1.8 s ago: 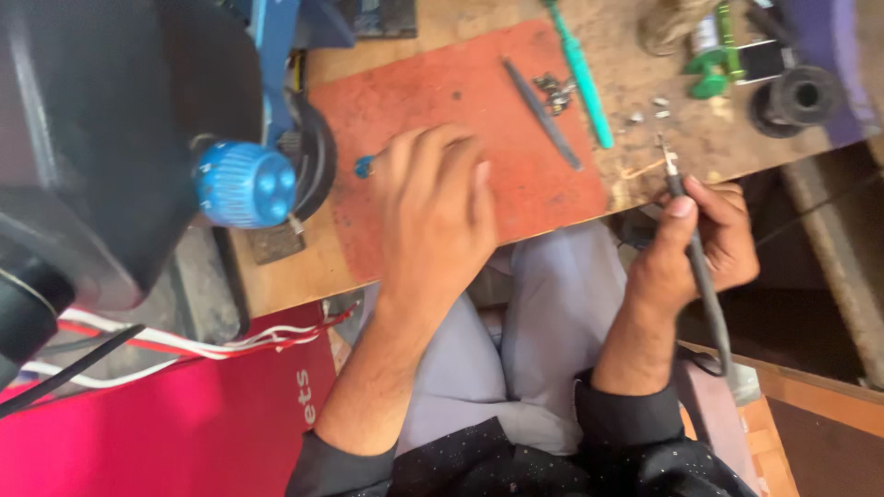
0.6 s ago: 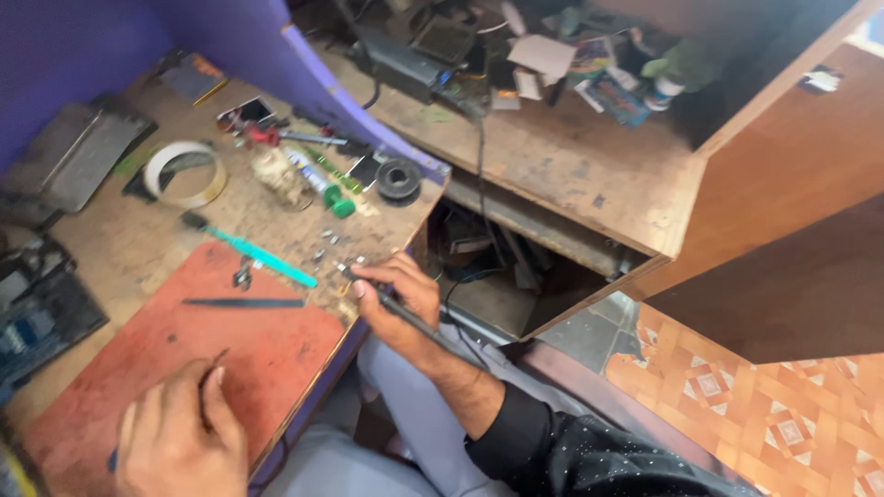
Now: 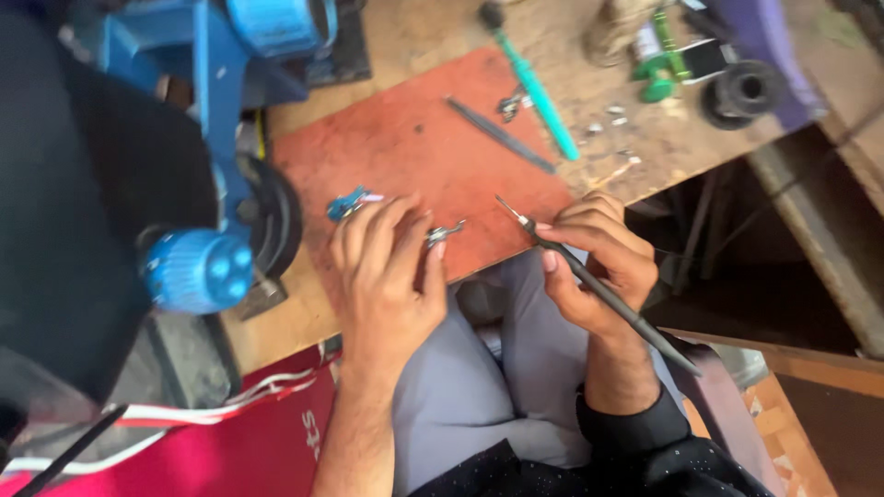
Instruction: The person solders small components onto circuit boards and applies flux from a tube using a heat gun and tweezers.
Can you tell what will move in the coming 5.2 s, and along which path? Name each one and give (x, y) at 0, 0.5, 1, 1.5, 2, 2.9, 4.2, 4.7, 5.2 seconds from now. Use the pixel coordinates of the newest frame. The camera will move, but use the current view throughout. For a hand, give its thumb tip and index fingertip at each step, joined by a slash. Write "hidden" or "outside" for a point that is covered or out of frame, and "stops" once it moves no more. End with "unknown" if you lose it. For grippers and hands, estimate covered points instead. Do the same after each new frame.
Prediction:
soldering iron with dark grey handle: (591, 282) (581, 285) (572, 289) (575, 298) (563, 298) (547, 297) stops
left hand: (437, 247)/(426, 221) (438, 248)/(431, 241) (438, 263)/(445, 239) (443, 261)/(436, 240) (445, 263)/(434, 250) (434, 262)/(427, 243) stops
right hand: (540, 246)/(547, 228) (536, 248)/(543, 234) (524, 256)/(532, 242) (525, 273)/(529, 255) (511, 280)/(519, 260) (495, 282)/(504, 257) (495, 285)/(505, 260) (495, 284)/(505, 261) (496, 278)/(504, 256)

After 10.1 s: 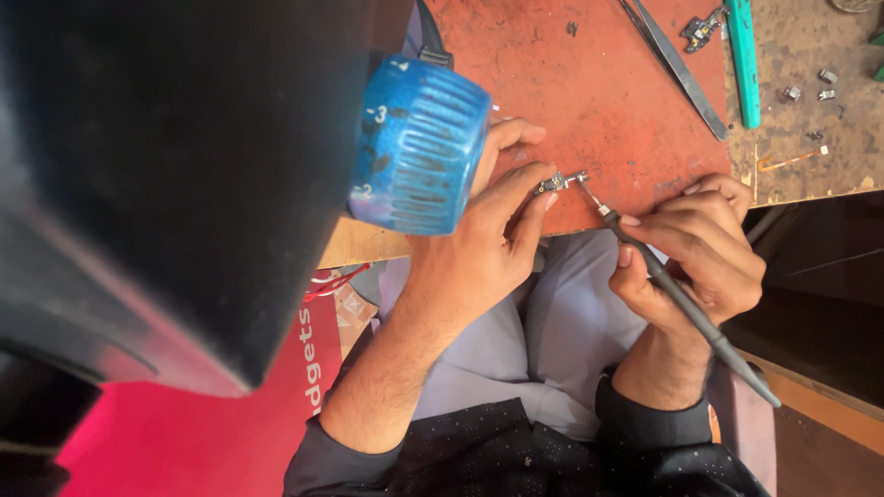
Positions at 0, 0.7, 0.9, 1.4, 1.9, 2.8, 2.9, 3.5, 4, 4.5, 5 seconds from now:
soldering iron with dark grey handle: (667, 283) (664, 286) (663, 286) (664, 290) (658, 288) (668, 289) (666, 288) (663, 288) (678, 291) outside outside
small dark circuit board with narrow arm: (559, 182) (558, 183) (558, 182) (558, 184) (559, 181) (563, 181) (562, 181) (561, 183) (562, 184) (586, 192) (590, 196)
left hand: (551, 197)/(549, 175) (548, 195)/(549, 174) (549, 199)/(548, 173) (549, 199)/(550, 177) (549, 196)/(551, 174) (552, 195)/(554, 169) (551, 196)/(553, 171) (550, 199)/(552, 174) (551, 200)/(551, 179) (571, 208)/(573, 186) (575, 214)/(578, 190)
right hand: (611, 236)/(632, 217) (604, 247)/(622, 221) (606, 247)/(622, 224) (605, 247)/(623, 227) (599, 247)/(620, 225) (613, 241)/(634, 227) (611, 242)/(632, 229) (609, 242)/(627, 228) (637, 241)/(651, 226) outside outside

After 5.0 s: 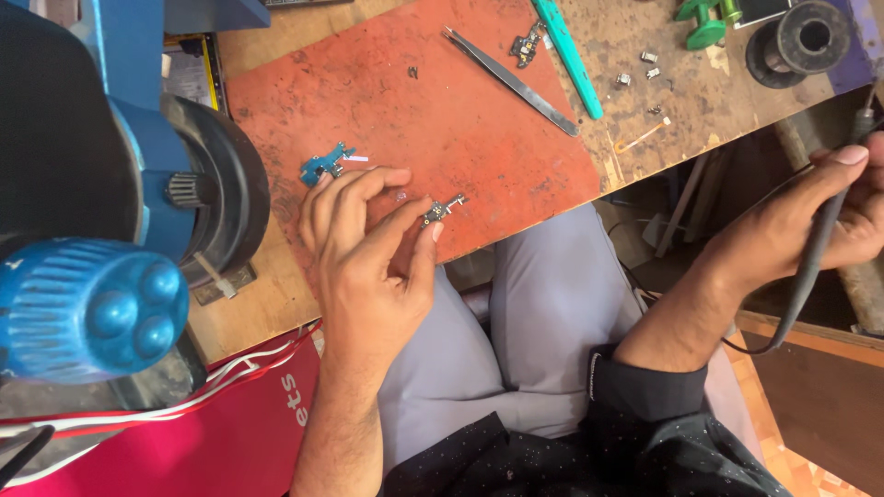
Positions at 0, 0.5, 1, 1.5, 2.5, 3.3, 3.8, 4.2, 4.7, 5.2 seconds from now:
soldering iron with dark grey handle: (831, 207) (674, 253) (541, 280) (533, 280) (538, 280) (543, 277) (548, 280) (549, 283) (601, 269) (703, 221)
small dark circuit board with narrow arm: (441, 210) (441, 209) (433, 209) (433, 209) (435, 212) (435, 213) (437, 214) (437, 212) (393, 191) (386, 188)
left hand: (434, 229)/(425, 208) (428, 231)/(416, 213) (413, 232)/(401, 217) (412, 233)/(401, 218) (414, 234)/(402, 217) (415, 235)/(403, 218) (414, 238)/(405, 218) (415, 238)/(402, 221) (371, 218)/(356, 192) (462, 166)/(453, 122)
right hand: (870, 157)/(842, 156) (636, 207)/(649, 181) (482, 260)/(492, 233) (475, 259)/(485, 230) (480, 256)/(490, 231) (484, 249)/(498, 228) (491, 247)/(502, 229) (489, 253)/(500, 230) (558, 235)/(568, 210) (689, 183)/(696, 160)

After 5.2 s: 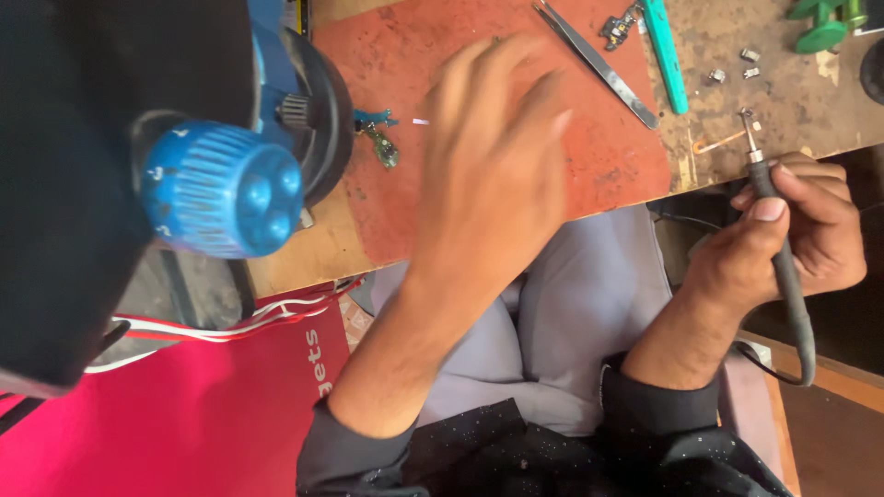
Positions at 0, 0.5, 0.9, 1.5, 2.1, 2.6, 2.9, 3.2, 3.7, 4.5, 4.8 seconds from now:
soldering iron with dark grey handle: (778, 237) (805, 251) outside outside outside (830, 246) (663, 265) (636, 263) stops
small dark circuit board with narrow arm: (619, 28) (614, 73) (609, 114) (522, 186) (532, 179) stops
left hand: (548, 139)/(551, 92) (597, 32)/(603, 30) (591, 126)/(596, 110) (522, 196)/(525, 172) (532, 194)/(536, 161) (524, 195)/(525, 162) (521, 191)/(522, 161) stops
right hand: (772, 195)/(781, 176) (806, 199)/(812, 179) outside outside outside (820, 206)/(822, 192) (612, 222)/(623, 203) (582, 221)/(593, 202) stops

